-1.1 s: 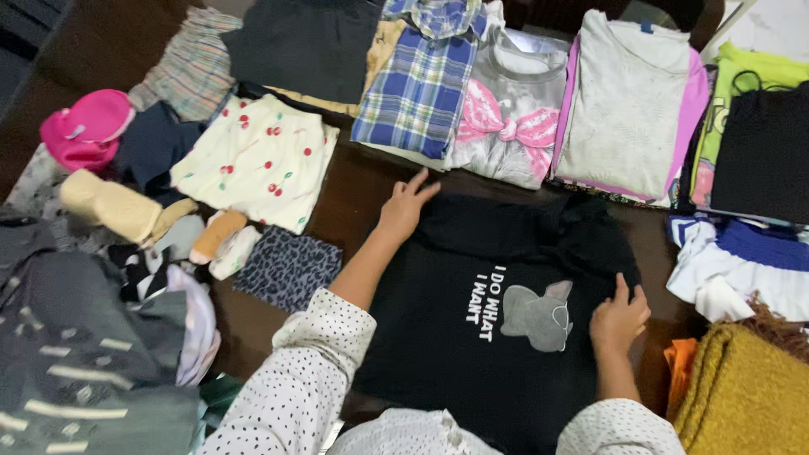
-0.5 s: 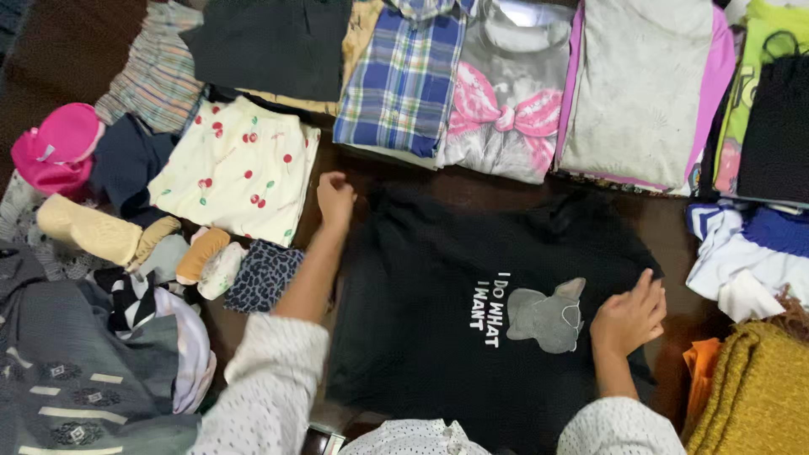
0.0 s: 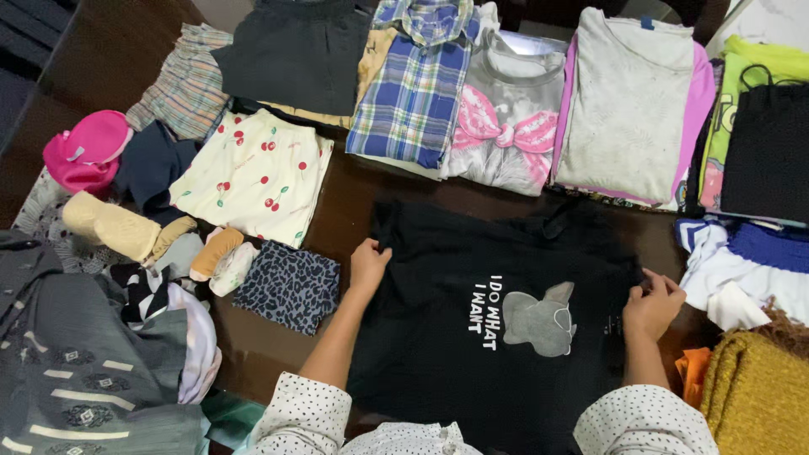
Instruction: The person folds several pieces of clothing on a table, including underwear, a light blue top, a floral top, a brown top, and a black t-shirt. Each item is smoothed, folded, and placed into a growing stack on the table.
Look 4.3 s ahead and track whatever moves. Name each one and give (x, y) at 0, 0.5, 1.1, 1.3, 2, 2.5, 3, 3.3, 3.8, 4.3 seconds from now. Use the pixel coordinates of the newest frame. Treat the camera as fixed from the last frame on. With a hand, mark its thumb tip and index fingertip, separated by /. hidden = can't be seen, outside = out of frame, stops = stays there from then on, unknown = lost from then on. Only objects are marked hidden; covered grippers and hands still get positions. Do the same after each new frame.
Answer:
black t-shirt with cat print: (496, 321) (500, 322) (515, 345) (523, 361) (536, 297) (557, 305) (489, 348) (485, 360) (480, 368) (479, 353)
left hand: (390, 249)/(379, 247) (372, 244)/(363, 243) (384, 272)/(396, 275) (351, 255)/(359, 253) (266, 208)/(261, 187) (305, 228)/(312, 199) (326, 355)/(341, 340) (323, 392)/(340, 383) (399, 404)/(403, 373) (358, 317)/(356, 309)
right hand: (638, 286)/(646, 269) (647, 281)/(661, 273) (704, 315)/(708, 297) (761, 340)/(766, 319) outside outside (627, 440)/(626, 427) outside (514, 449)/(544, 413) (508, 406)/(535, 374)

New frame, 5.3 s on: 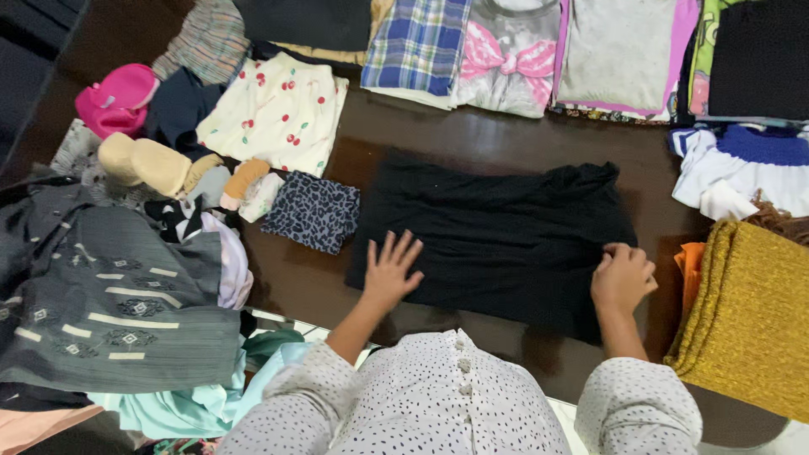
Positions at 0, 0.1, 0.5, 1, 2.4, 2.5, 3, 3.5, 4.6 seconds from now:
black t-shirt with cat print: (493, 245) (492, 242) (487, 239) (498, 242) (492, 279) (488, 276) (520, 274) (474, 269) (468, 248)
left hand: (420, 276)/(420, 244) (406, 248)/(404, 221) (383, 171)/(372, 139) (378, 172)/(374, 166) (374, 264)/(364, 236) (370, 264)/(369, 236) (424, 239)/(435, 234) (427, 254)/(414, 223) (452, 244)/(424, 207)
right hand: (607, 255)/(608, 248) (604, 247)/(605, 237) (601, 189)/(633, 171) (643, 211)/(651, 211) (583, 298)/(638, 297) (576, 295)/(618, 297) (595, 262)/(630, 250) (513, 278)/(525, 253) (500, 279)/(520, 279)

